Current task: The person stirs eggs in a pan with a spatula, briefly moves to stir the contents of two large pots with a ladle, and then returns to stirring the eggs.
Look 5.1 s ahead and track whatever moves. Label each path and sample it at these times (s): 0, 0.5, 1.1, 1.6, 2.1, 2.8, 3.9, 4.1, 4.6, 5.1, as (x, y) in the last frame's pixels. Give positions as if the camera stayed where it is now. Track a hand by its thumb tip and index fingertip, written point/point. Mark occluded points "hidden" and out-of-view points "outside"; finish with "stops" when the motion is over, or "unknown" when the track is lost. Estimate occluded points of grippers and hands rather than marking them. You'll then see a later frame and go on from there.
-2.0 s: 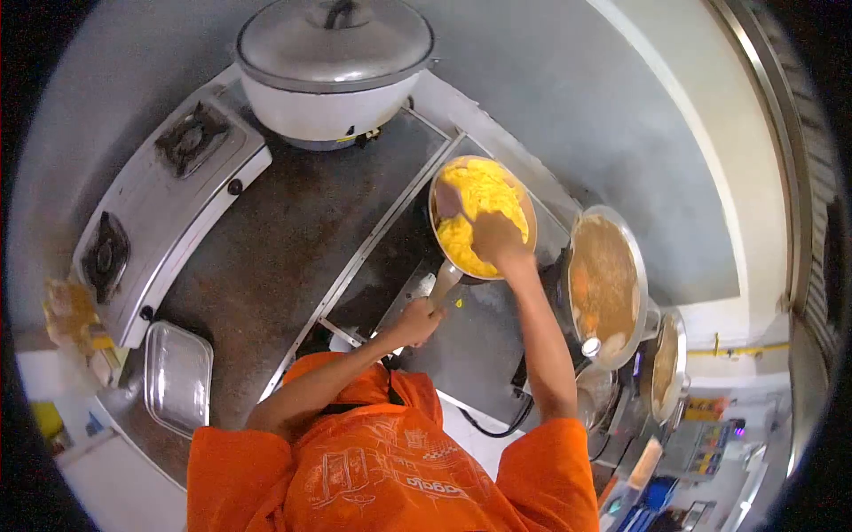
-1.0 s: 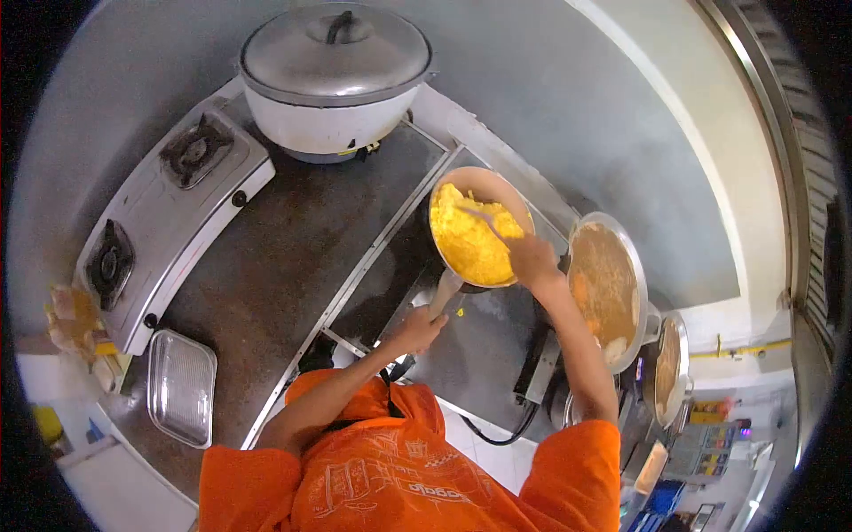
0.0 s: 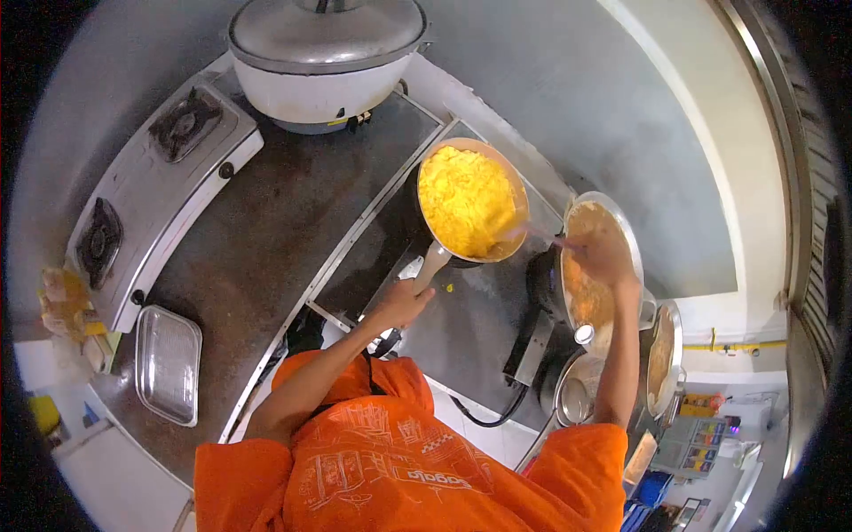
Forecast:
tan frying pan with scrambled eggs: (473, 199) (471, 200) (469, 199) (475, 200) (490, 206) stops
brown spatula: (532, 233) (499, 260) (476, 205) (484, 183) (510, 188) (530, 252) (525, 230) (506, 248) (481, 226) (491, 202)
right hand: (575, 251)/(568, 242) (527, 278)/(529, 279) (498, 232)/(506, 227) (500, 208)/(504, 208) (504, 197)/(501, 186) (553, 271)/(553, 271) (546, 258)/(547, 257) (517, 268)/(514, 261) (497, 242)/(493, 231) (502, 227)/(502, 229)

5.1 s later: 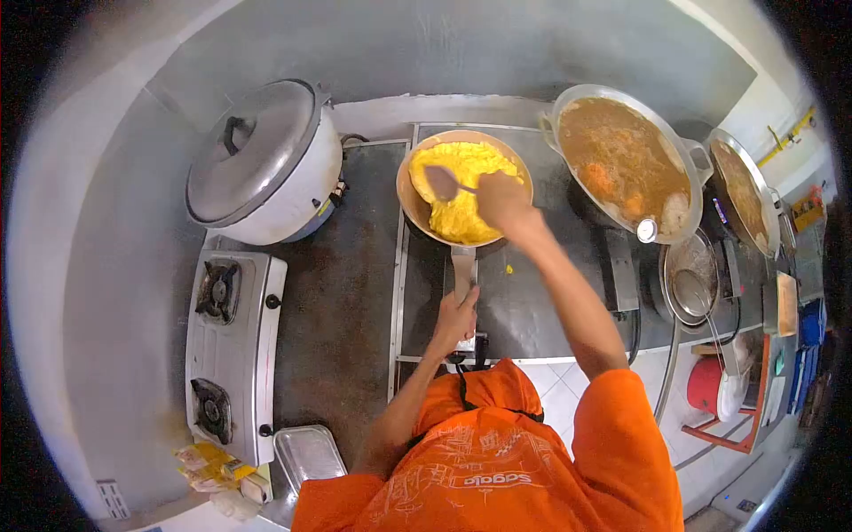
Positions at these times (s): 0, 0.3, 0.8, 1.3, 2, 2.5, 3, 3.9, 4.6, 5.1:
brown spatula: (458, 186) (499, 233) (464, 227) (440, 208) (490, 183) (497, 185) (473, 197) (462, 179) (522, 182) (468, 200)
left hand: (479, 290)/(474, 306) (477, 287)/(473, 299) (481, 289)/(477, 304) (482, 287)/(477, 295) (472, 288)/(470, 300) (470, 289)/(468, 302) (469, 285)/(463, 293) (472, 290)/(469, 301) (470, 288)/(470, 303) (467, 286)/(464, 294)
right hand: (484, 199)/(487, 200) (538, 248)/(534, 242) (489, 244)/(491, 246) (463, 235)/(467, 233) (544, 190)/(541, 185) (541, 178)/(536, 173) (512, 205)/(517, 205) (495, 175)/(502, 178) (552, 166)/(550, 160) (508, 204)/(518, 203)

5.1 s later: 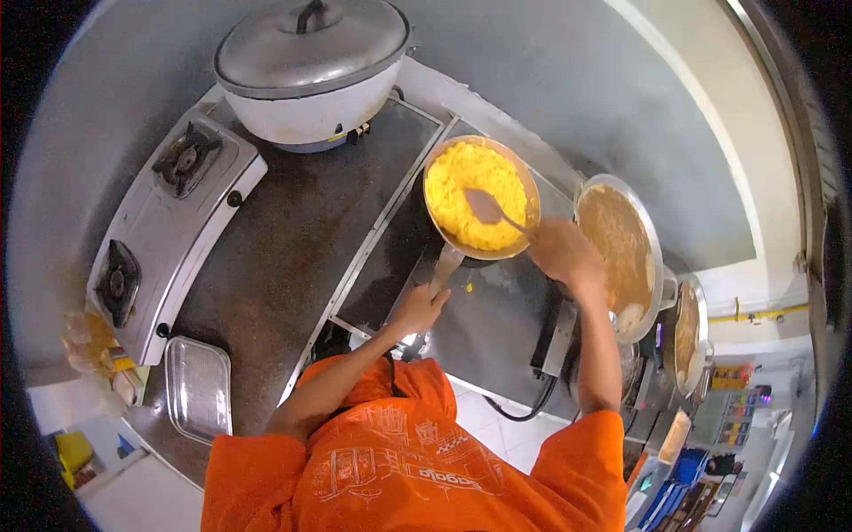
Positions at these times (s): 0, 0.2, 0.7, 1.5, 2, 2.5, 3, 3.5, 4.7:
brown spatula: (503, 218) (461, 223) (485, 225) (522, 228) (535, 238) (513, 240) (487, 218) (484, 206) (479, 210)
right hand: (536, 242)/(542, 246) (497, 247)/(499, 248) (545, 228)/(549, 233) (562, 242)/(558, 235) (572, 244)/(569, 243) (540, 245)/(540, 247) (506, 240)/(507, 243) (500, 228)/(501, 226) (496, 246)/(495, 247)

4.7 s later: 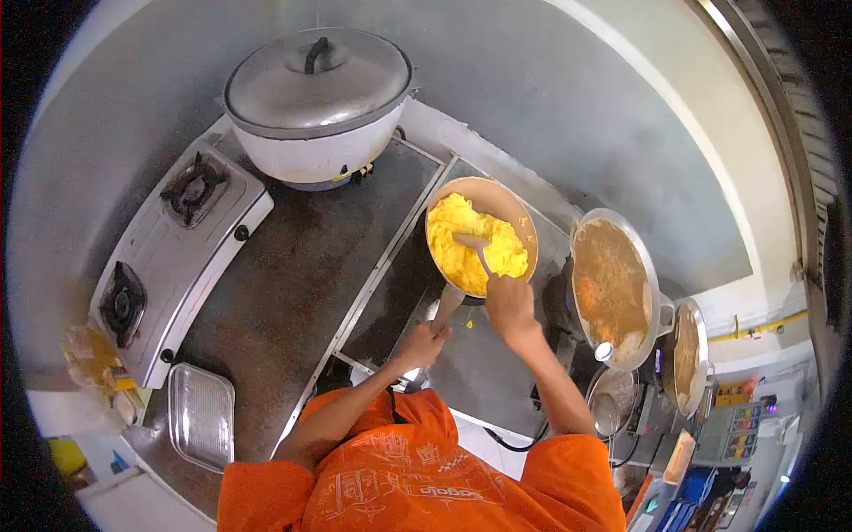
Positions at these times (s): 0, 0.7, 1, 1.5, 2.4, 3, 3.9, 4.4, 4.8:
brown spatula: (479, 251) (517, 251) (509, 239) (524, 254) (470, 291) (475, 218) (478, 231) (507, 251) (517, 250)
right hand: (495, 286)/(494, 287) (551, 281)/(552, 285) (543, 269)/(544, 270) (557, 276)/(552, 269) (494, 315)/(497, 313) (487, 244)/(494, 247) (500, 264)/(500, 263) (542, 283)/(541, 273) (550, 278)/(550, 269)

